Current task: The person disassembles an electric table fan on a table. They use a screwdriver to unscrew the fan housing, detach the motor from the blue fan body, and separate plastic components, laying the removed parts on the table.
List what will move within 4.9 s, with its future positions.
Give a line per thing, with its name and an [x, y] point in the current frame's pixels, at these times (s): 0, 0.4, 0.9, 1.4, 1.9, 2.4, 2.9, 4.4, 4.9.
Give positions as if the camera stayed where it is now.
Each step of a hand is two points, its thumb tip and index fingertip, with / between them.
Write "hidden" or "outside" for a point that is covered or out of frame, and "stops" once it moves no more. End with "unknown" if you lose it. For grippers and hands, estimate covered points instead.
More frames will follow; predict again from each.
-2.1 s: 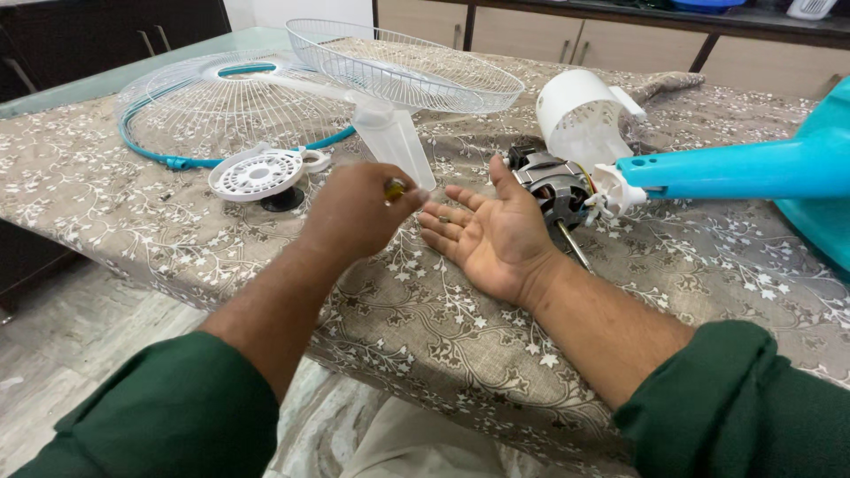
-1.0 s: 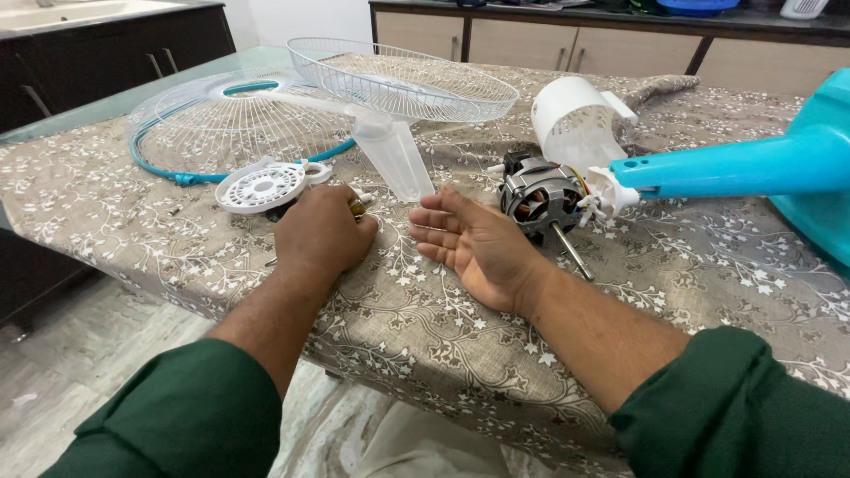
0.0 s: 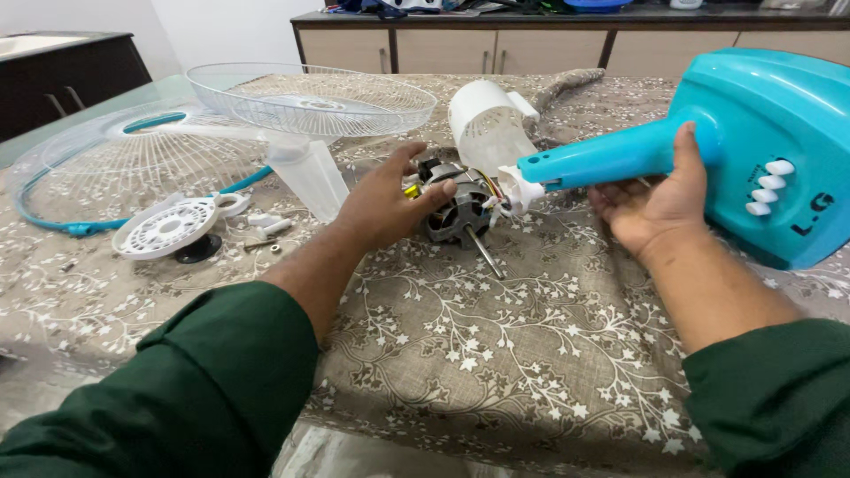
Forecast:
yellow-handled screwdriver: [417, 190] [424, 182] [422, 173] [404, 167] [405, 172] [404, 173] [392, 163] [388, 168] [388, 169]
grey metal fan motor: [456, 203] [466, 187] [458, 189] [444, 185] [446, 187] [443, 183] [428, 168] stops
blue fan body: [711, 143] [722, 135] [747, 137] [798, 148] [806, 157] stops
white power cord: hidden hidden [569, 186] [569, 186] [569, 186] [555, 200] [535, 200] [543, 218] [558, 199]
left hand: [452, 184]/[418, 141] [475, 215]/[436, 144] [461, 217]/[427, 146] [448, 204]/[413, 146] [461, 209]/[413, 149] [463, 217]/[410, 156] [443, 192]/[401, 138] [437, 174]/[387, 150] [437, 174]/[388, 150]
right hand: [695, 128]/[629, 146] [605, 140]/[573, 156] [633, 140]/[603, 155] [674, 151]/[657, 159] [643, 164]/[727, 191] [573, 211]/[573, 200] [543, 215]/[538, 195] [559, 215]/[608, 218] [556, 156]/[587, 142]

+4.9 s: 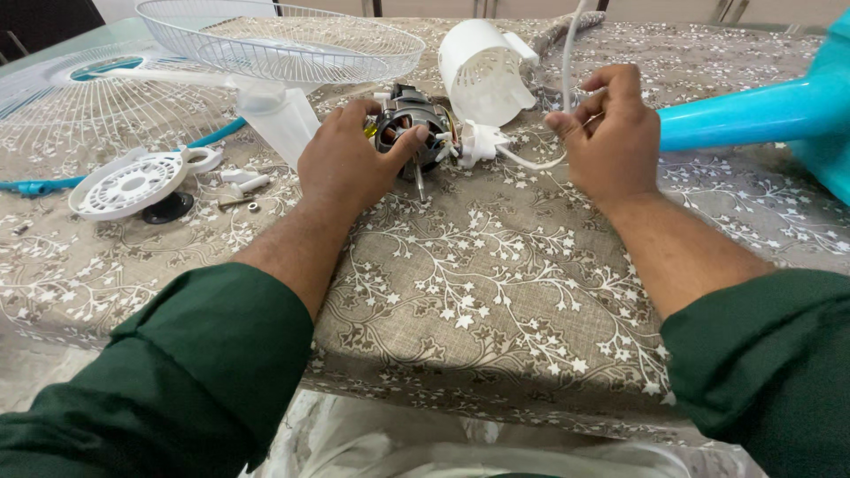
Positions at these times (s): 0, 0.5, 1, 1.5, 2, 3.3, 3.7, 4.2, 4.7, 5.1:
yellow-handled screwdriver: [371, 130] [357, 109] [475, 105] [507, 158] [548, 115] [546, 113] [577, 114] [548, 116] [534, 117] [533, 128]
grey metal fan motor: [413, 130] [414, 135] [447, 153] [447, 153] [422, 136] [462, 77] [476, 137] [455, 152] [441, 147] [447, 148]
white power cord: [551, 159] [528, 163] [627, 114] stops
left hand: [423, 135]/[370, 110] [375, 91]/[357, 85] [433, 78]/[432, 84] [514, 192]/[502, 151] [429, 95]/[374, 124] [460, 142]/[422, 69] [453, 148]/[480, 113] [412, 158]/[453, 126] [383, 146]/[394, 89] [469, 159]/[411, 107]
right hand: [549, 113]/[583, 98] [541, 146]/[550, 136] [511, 157]/[484, 174] [529, 124]/[499, 158] [552, 128]/[552, 137] [540, 132]/[525, 143] [570, 117]/[551, 125] [543, 130]/[529, 145] [536, 137]/[528, 154] [545, 129]/[528, 152]

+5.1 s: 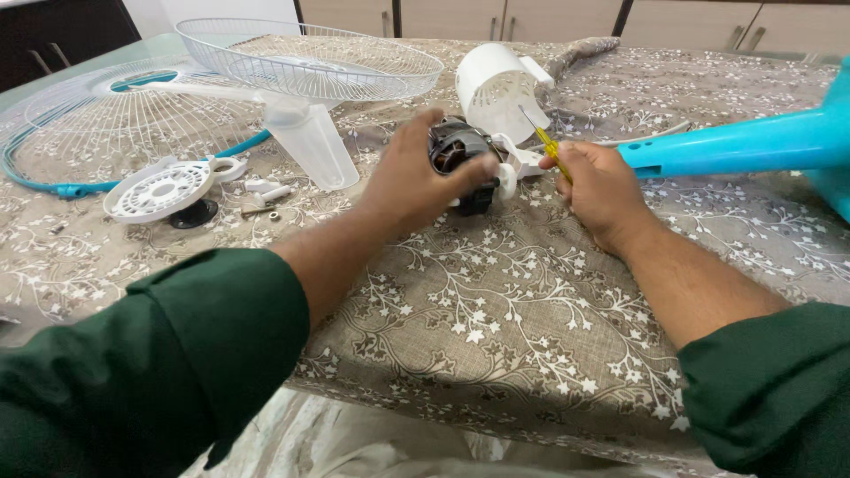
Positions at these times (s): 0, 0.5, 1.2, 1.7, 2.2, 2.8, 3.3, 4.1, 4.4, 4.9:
yellow-handled screwdriver: [549, 145] [550, 163] [526, 175] [522, 166] [524, 164] [515, 164] [523, 168] [520, 164] [537, 163] [526, 151]
left hand: [485, 173]/[430, 122] [488, 221]/[421, 107] [491, 204]/[421, 115] [493, 207]/[424, 115] [492, 204]/[424, 116] [491, 208]/[424, 116] [491, 201]/[428, 118] [495, 213]/[433, 118] [493, 220]/[429, 120] [489, 212]/[431, 118]
right hand: [560, 146]/[543, 168] [556, 139]/[533, 159] [528, 174]/[528, 181] [527, 178]/[532, 180] [528, 178]/[536, 175] [532, 171]/[518, 165] [533, 168]/[527, 182] [529, 167]/[522, 184] [535, 146]/[530, 157] [527, 144]/[528, 151]

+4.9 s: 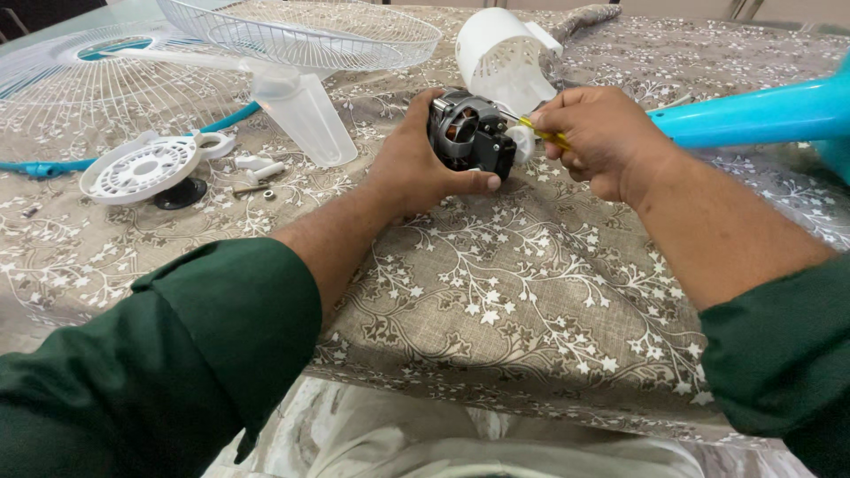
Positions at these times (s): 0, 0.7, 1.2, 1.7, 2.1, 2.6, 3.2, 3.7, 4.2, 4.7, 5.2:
yellow-handled screwdriver: [534, 126] [523, 121] [539, 123] [542, 131] [522, 121] [533, 137] [537, 147] [581, 121] [574, 127] [578, 127] [551, 145]
grey metal fan motor: [470, 134] [468, 136] [467, 137] [465, 133] [467, 135] [466, 133] [465, 137] [484, 142] [481, 140] [440, 124] [445, 119]
left hand: [495, 190]/[433, 90] [491, 192]/[432, 90] [491, 193]/[430, 92] [488, 188]/[431, 87] [487, 192]/[433, 87] [494, 195]/[418, 79] [497, 200]/[424, 83] [484, 146]/[430, 115] [484, 179]/[449, 99] [447, 164]/[395, 95] [459, 160]/[409, 69]
right hand: [535, 119]/[536, 126] [531, 126]/[535, 123] [525, 131]/[530, 120] [541, 116]/[535, 124] [527, 121]/[534, 125] [539, 129]/[541, 141] [506, 168]/[523, 157] [543, 146]/[567, 149] [538, 152]/[561, 154] [540, 147]/[563, 153] [560, 148]/[534, 148]

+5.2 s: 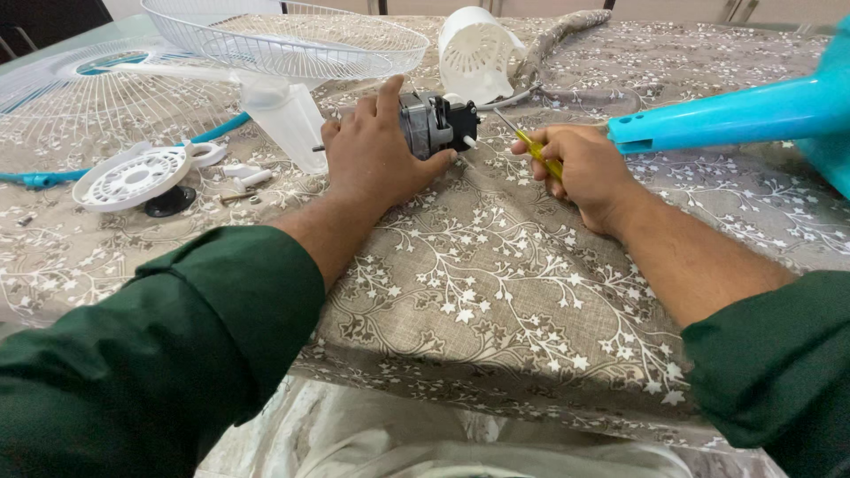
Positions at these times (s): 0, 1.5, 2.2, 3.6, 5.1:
yellow-handled screwdriver: [534, 147] [515, 149] [502, 132] [506, 146] [503, 124]
left hand: [446, 164]/[394, 77] [441, 161]/[399, 91] [444, 162]/[400, 92] [477, 151]/[438, 75] [444, 156]/[390, 90]
right hand: [543, 150]/[518, 151] [507, 126]/[501, 138] [500, 147]/[505, 130] [506, 129]/[491, 138] [509, 119]/[529, 110]

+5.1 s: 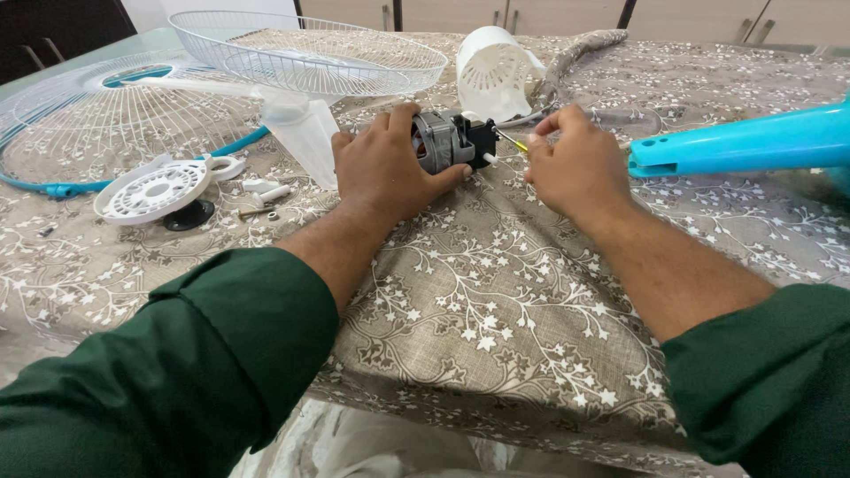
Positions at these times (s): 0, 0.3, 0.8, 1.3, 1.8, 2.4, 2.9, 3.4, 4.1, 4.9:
yellow-handled screwdriver: [521, 147] [514, 141] [543, 126] [530, 126] [541, 127] [529, 142] [519, 163] [488, 199] [490, 202] [521, 160]
grey metal fan motor: [448, 141] [449, 142] [444, 141] [444, 144] [447, 146] [461, 147] [433, 154] [433, 154] [433, 154] [465, 146]
left hand: [462, 177]/[411, 111] [462, 176]/[411, 111] [463, 177]/[412, 110] [469, 181]/[415, 111] [468, 182]/[415, 110] [483, 163]/[471, 126] [486, 186]/[476, 183] [337, 166]/[329, 170] [284, 203]/[273, 200] [485, 188]/[471, 119]
right hand: [528, 143]/[547, 134] [520, 146]/[541, 137] [537, 136]/[540, 147] [497, 137]/[509, 139] [519, 124]/[529, 140] [506, 156]/[507, 162] [495, 173]/[493, 189] [462, 227]/[476, 218] [469, 219]/[479, 214] [497, 181]/[488, 154]

